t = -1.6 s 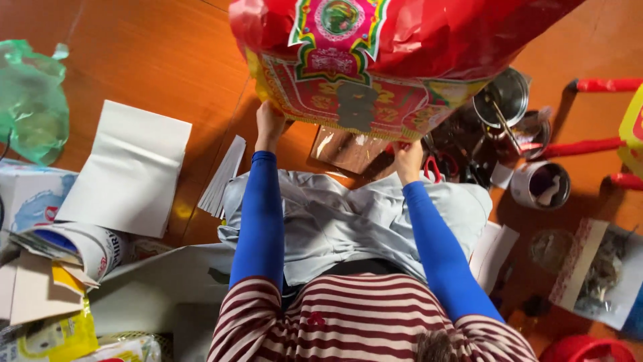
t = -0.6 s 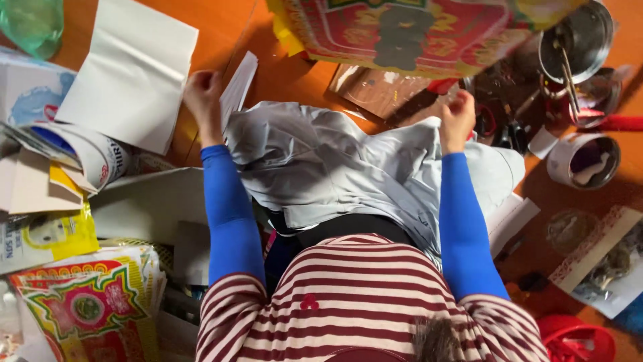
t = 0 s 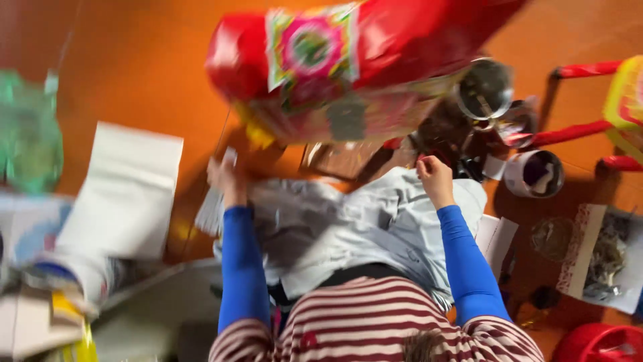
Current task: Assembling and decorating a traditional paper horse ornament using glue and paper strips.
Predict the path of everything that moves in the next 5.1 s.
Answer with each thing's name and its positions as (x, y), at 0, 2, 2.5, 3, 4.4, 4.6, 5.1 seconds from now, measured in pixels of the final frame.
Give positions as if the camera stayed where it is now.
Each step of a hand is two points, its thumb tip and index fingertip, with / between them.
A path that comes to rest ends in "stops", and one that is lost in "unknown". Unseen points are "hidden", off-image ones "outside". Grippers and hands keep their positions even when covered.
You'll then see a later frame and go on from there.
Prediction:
bunch of white paper strips: (215, 201) hidden hidden outside stops

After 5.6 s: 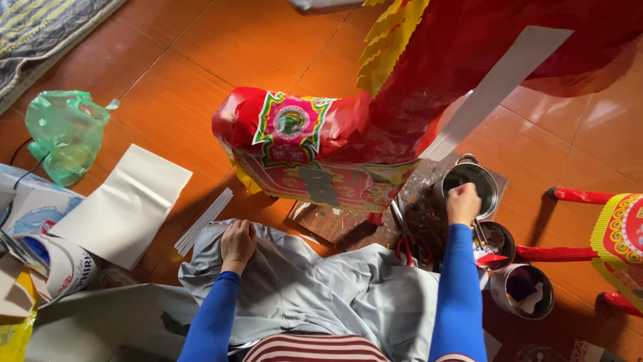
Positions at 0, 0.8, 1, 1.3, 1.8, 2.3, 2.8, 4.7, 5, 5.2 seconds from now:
small white paper scrap: hidden (449, 200) (444, 196) (437, 190) (423, 215) (345, 232) (332, 235) hidden hidden hidden
left hand: (253, 226)/(250, 228) (253, 229)/(251, 231) (253, 229)/(251, 231) (253, 228)/(251, 231) (265, 225)/(263, 220) (342, 244)/(344, 236) (331, 238)/(331, 235) (405, 17)/(397, 20) (376, 37)/(371, 43) (318, 69)/(317, 75)
right hand: (461, 187)/(464, 189) (452, 192)/(456, 194) (464, 180)/(468, 183) (440, 184)/(444, 185) (426, 214)/(427, 213) (347, 232)/(350, 230) (344, 245)/(343, 233) unknown

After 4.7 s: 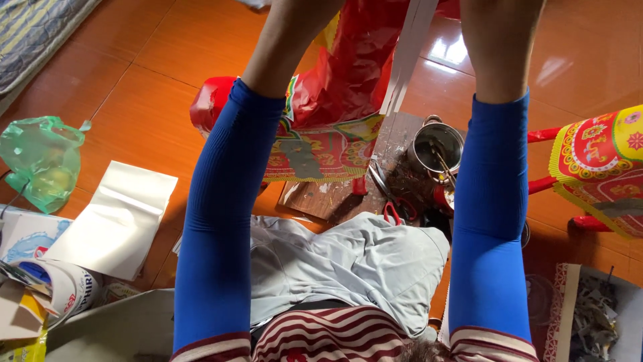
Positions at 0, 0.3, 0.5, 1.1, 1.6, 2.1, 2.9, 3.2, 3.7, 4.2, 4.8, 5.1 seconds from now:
red paper horse: (327, 116) (327, 116) (327, 116) (320, 132) (327, 145) (225, 95) (206, 93) (189, 116) (189, 116) (189, 116) (189, 116) (162, 138)
long-handled glue brush: (445, 169) (445, 169) (445, 169) (445, 169) (445, 169) (445, 169) (445, 169) (445, 169) (445, 169) (433, 153) (441, 158) (424, 165)
left hand: outside (315, 10)/(312, 17) (265, 49)/(266, 56) (342, 223)/(339, 208) (345, 235)/(340, 225) (240, 179)/(238, 169) (225, 190)/(204, 176) (217, 179)/(210, 173) (271, 157)/(268, 147) (270, 228)/(267, 231) (221, 179)/(219, 175) (181, 161)/(177, 151)

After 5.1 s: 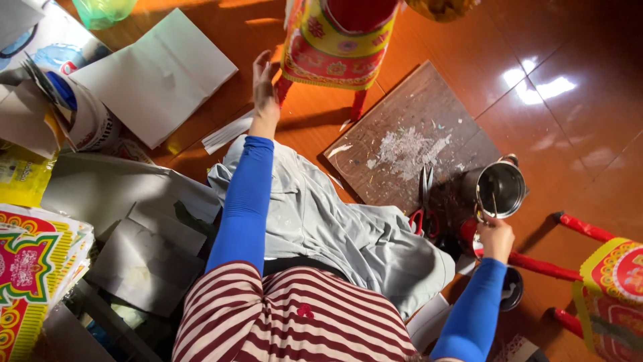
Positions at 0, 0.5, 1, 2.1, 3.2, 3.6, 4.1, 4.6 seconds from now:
red paper horse: (337, 45) (341, 16) (394, 40) outside (574, 114) (497, 100) (462, 107) (476, 120)
long-handled glue brush: (481, 211) (470, 197) (518, 201) outside outside outside hidden hidden
left hand: (267, 63)/(267, 50) (277, 55)/(276, 45) (290, 80)/(288, 67) outside (509, 38)/outside (505, 39)/outside (499, 41)/outside (504, 56)/outside
right hand: (481, 223)/(485, 217) (463, 212)/(457, 211) (487, 213)/(491, 215) (582, 137)/(591, 120) (600, 78)/(604, 70) outside outside unknown

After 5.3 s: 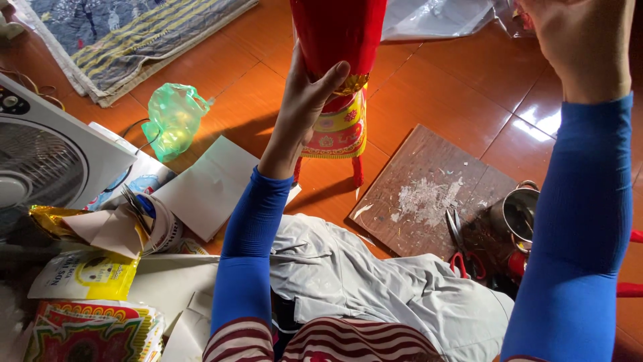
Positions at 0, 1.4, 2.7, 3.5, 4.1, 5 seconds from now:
red paper horse: (339, 90) (354, 28) (342, 85) (367, 74) (371, 83) (334, 108)
long-handled glue brush: hidden (357, 48) (373, 95) (368, 78) (408, 102) (497, 209)
left hand: (345, 67)/(326, 25) (329, 104)/(335, 74) (306, 86)/(321, 64) (282, 80)/(313, 64) (282, 83)/(312, 72) (300, 203)/(294, 197)
right hand: (509, 14)/(503, 9) (330, 85)/(333, 60) (376, 132)/(372, 125) (383, 112)/(379, 108) (425, 127)/(426, 124) (491, 227)/(489, 221)

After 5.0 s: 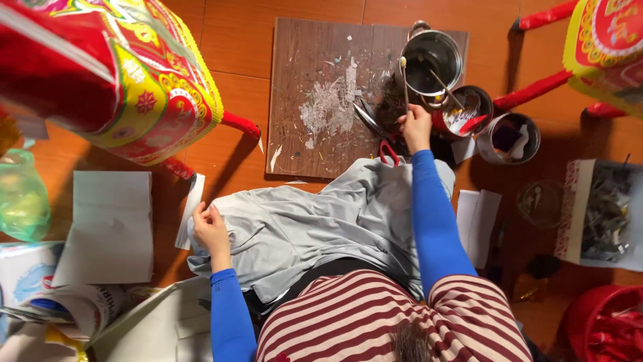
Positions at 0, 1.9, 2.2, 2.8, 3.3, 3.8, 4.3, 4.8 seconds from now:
long-handled glue brush: (406, 88) hidden (434, 91) (379, 93) hidden hidden hidden hidden
left hand: (213, 205)/(203, 202) (184, 189)/(174, 185) (182, 228)/(183, 222) (213, 208)/(216, 202) (126, 268)/(120, 259) (166, 350)/(169, 347) (198, 306)/(189, 299) (202, 254)/(203, 253)

